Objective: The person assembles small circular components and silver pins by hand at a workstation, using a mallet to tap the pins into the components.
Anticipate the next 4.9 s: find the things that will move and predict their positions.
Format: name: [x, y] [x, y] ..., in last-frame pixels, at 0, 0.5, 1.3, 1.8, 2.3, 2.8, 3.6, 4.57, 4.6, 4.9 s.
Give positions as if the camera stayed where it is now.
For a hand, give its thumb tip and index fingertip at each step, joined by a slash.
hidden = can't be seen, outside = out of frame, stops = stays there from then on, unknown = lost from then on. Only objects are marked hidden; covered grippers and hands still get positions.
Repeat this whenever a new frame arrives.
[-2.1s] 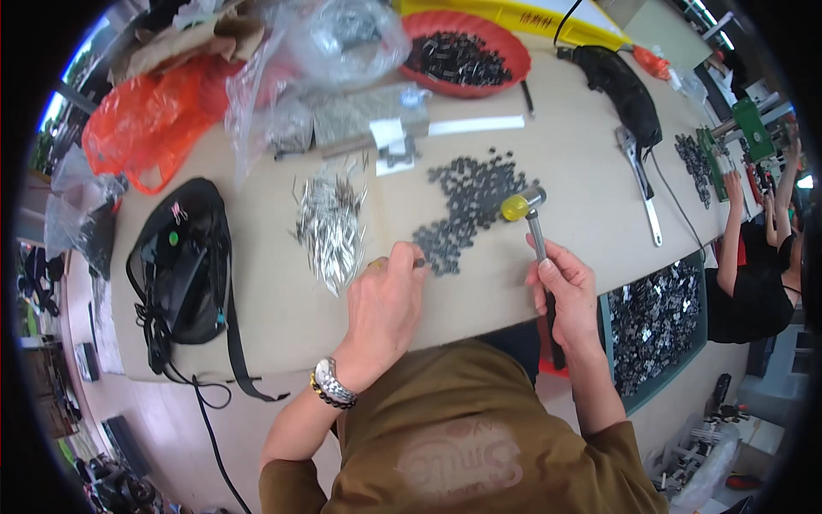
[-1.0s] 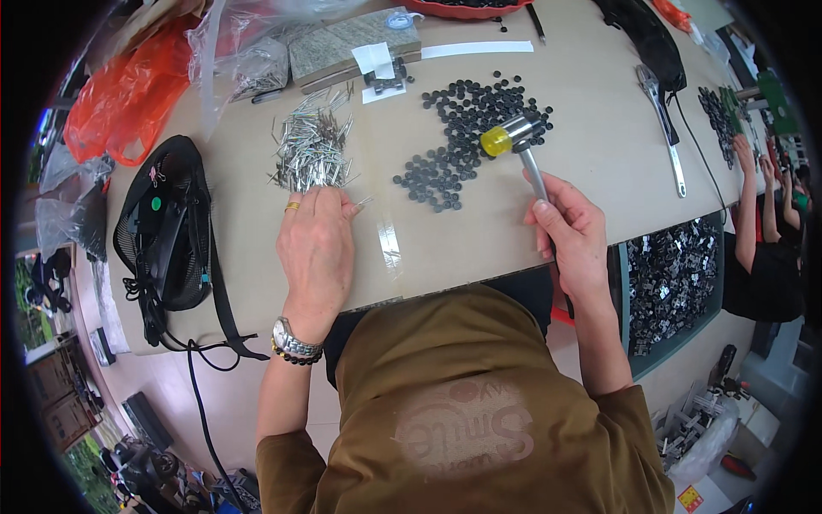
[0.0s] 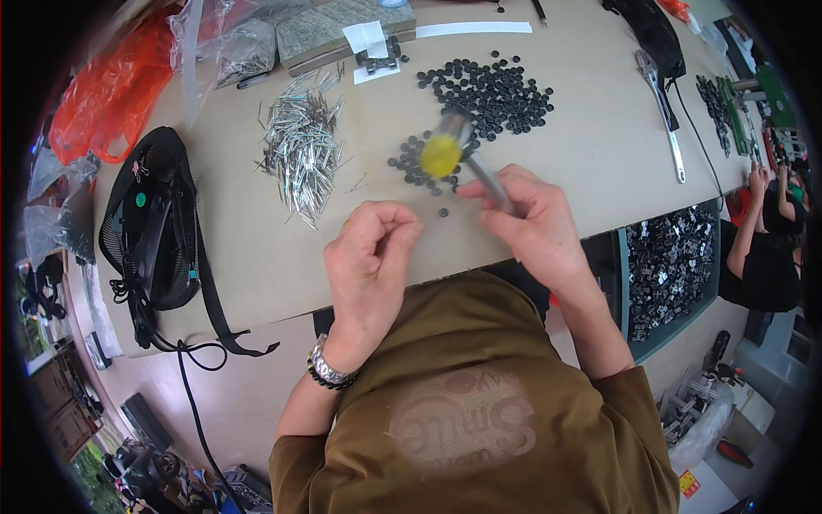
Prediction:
mallet with yellow tip: [487, 177] [537, 169] [528, 170] [471, 180] [450, 181] [445, 174] [437, 204] [430, 210] [438, 207] [494, 220]
silver pin: [387, 204] [434, 212] hidden hidden hidden hidden hidden hidden hidden hidden
left hand: [408, 226]/[405, 222] [426, 210]/[424, 211] unknown
right hand: [489, 214]/[466, 197] [522, 204]/[509, 179] [519, 204]/[504, 184] [478, 199]/[478, 179] [464, 194]/[472, 180] [451, 192]/[462, 178] [438, 223]/[448, 207] [443, 227]/[444, 213] [445, 228]/[442, 210] [516, 230]/[498, 187]

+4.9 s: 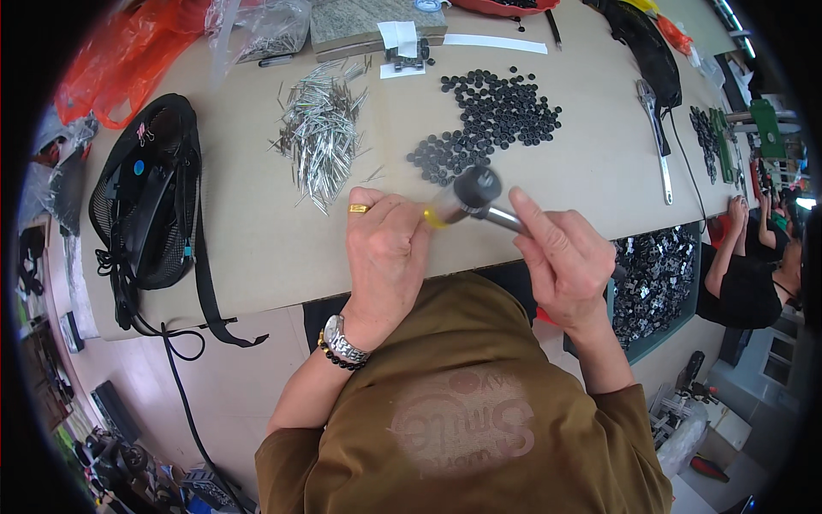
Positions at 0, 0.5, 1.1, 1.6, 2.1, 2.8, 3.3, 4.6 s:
mallet with yellow tip: [507, 221] [507, 221] [567, 170] [577, 161] [560, 160] [468, 173] [505, 165] [542, 172]
silver pin: hidden hidden hidden hidden [379, 181] [385, 200] [385, 211] [437, 206]
small black disc: hidden hidden hidden hidden hidden hidden [476, 190] [438, 209]
left hand: [424, 219]/[425, 217] [421, 221]/[420, 221] [422, 206]/[423, 201] outside [372, 184]/[363, 181] [368, 201]/[372, 204] [375, 205]/[384, 212] [428, 204]/[429, 195]
right hand: [524, 233]/[517, 189] [525, 236]/[515, 198] [563, 187]/[557, 158] [573, 168]/[561, 147] [551, 181]/[544, 154] [480, 187]/[485, 179] [499, 190]/[497, 179] [522, 197]/[518, 182]

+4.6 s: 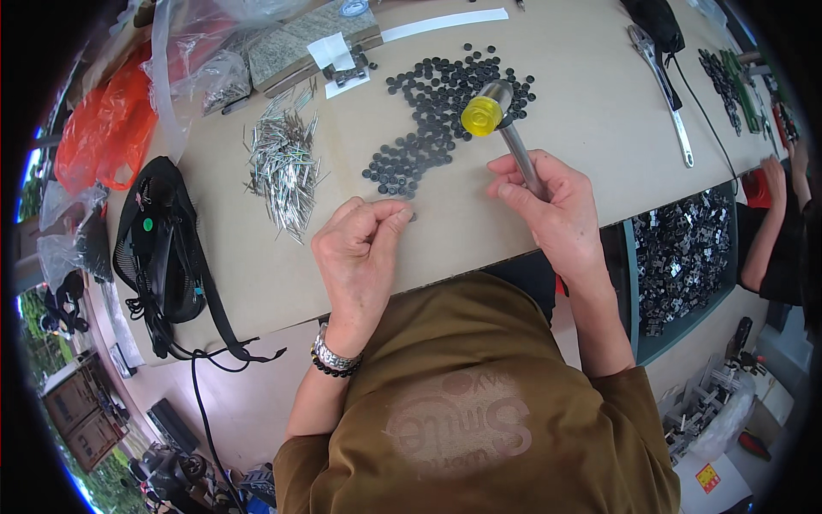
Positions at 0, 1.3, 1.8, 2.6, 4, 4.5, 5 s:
mallet with yellow tip: [520, 155] [415, 189] [404, 213] [404, 216] [400, 220] [459, 232] [500, 182]
left hand: [401, 213]/[400, 204] [400, 235]/[398, 232] [397, 236]/[397, 235] [399, 238]/[398, 233] [397, 235]/[391, 234] stops
right hand: [500, 188]/[496, 172] [430, 205]/[426, 187] [410, 233]/[415, 217] [409, 234]/[416, 218] [411, 240]/[405, 213] [501, 240]/[462, 207] [508, 217]/[497, 166]

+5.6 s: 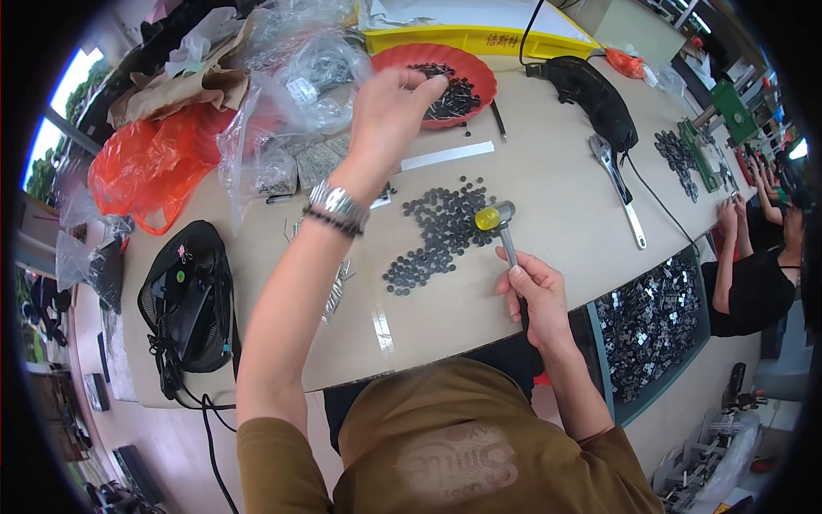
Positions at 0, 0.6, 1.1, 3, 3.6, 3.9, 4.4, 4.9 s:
mallet with yellow tip: [510, 249] [436, 297] [435, 324] [469, 275] [396, 277] [403, 300] [390, 315] [389, 315]
left hand: [440, 77]/[423, 90] [345, 282]/[416, 258] [391, 330]/[407, 302] [390, 313]/[391, 311] [393, 322]/[394, 319] stops
right hand: [512, 267]/[498, 251] [418, 318]/[428, 302] [427, 346]/[431, 335] [459, 297]/[460, 286] [415, 291]/[415, 280] [409, 315]/[416, 304] [407, 322]/[407, 315] [406, 323]/[409, 315]

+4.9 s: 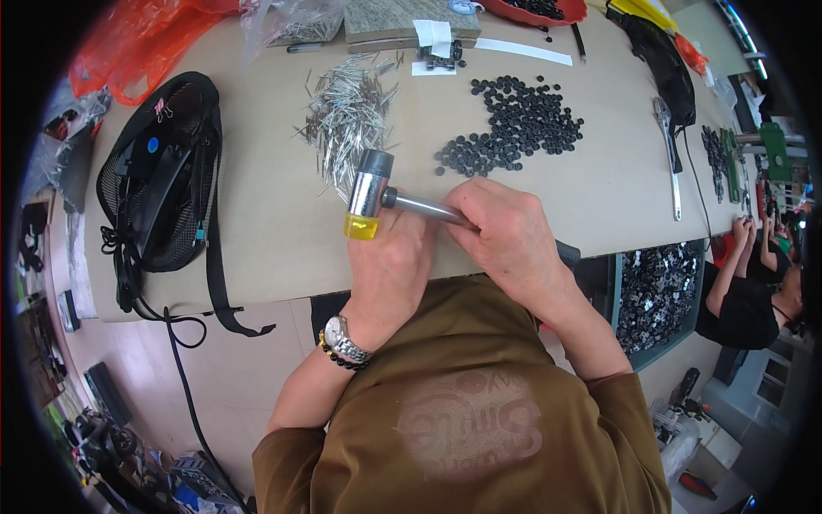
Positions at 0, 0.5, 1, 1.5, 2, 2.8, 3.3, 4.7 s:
mallet with yellow tip: [428, 208] [429, 206] [426, 209] [476, 187] [488, 221] [561, 176] [574, 174] [545, 189]
silver pin: hidden hidden hidden [432, 216] [431, 201] [429, 176] hidden hidden
small black disc: hidden hidden hidden [437, 214] [436, 199] [434, 175] hidden hidden
left hand: [420, 222]/[428, 217] [418, 224]/[421, 220] [418, 220]/[422, 220] [422, 219]/[424, 212] [425, 218]/[423, 215] [427, 182]/[429, 173] [443, 30]/[424, 30] [439, 184]/[434, 180]
right hand: [447, 222]/[455, 213] [443, 222]/[452, 211] [443, 226]/[450, 212] [479, 228]/[472, 175] [527, 235]/[501, 197] [561, 200]/[548, 174] [571, 190]/[559, 165] [551, 216]/[550, 175]

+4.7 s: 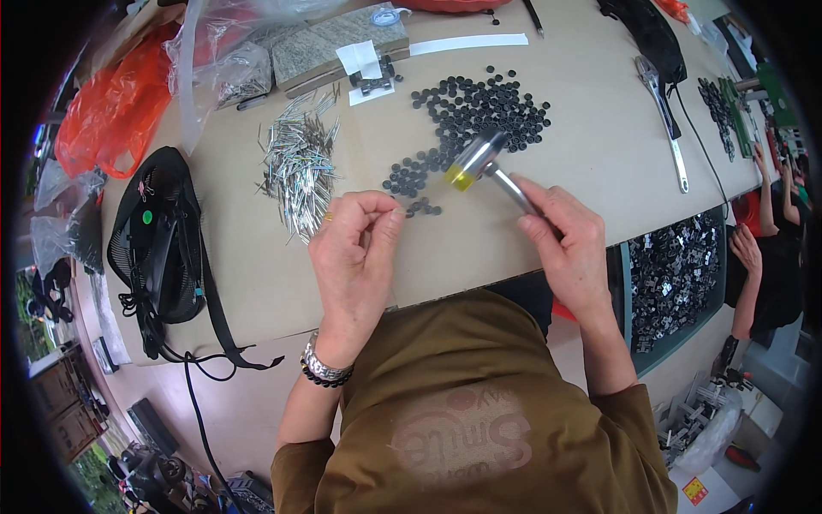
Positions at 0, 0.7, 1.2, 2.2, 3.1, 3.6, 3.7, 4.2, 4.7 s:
mallet with yellow tip: [514, 191] [535, 179] [423, 194] [396, 224] [394, 232] [464, 243] [460, 244] [485, 211] [545, 165]
silver pin: [396, 206] [429, 211] hidden hidden hidden hidden hidden hidden hidden
left hand: [395, 212]/[390, 209] [412, 207]/[412, 206] [392, 251]/[396, 241] [390, 243]/[391, 237] [397, 247]/[395, 244] [391, 248]/[390, 247] [391, 249]/[390, 249] [387, 242]/[386, 243] outside
right hand: [526, 220]/[516, 175] [538, 206]/[531, 174] [438, 218]/[431, 196] [412, 241]/[413, 227] [418, 240]/[411, 230] [491, 251]/[463, 214] [492, 252]/[462, 216] [502, 233]/[477, 192] [539, 189]/[524, 164]

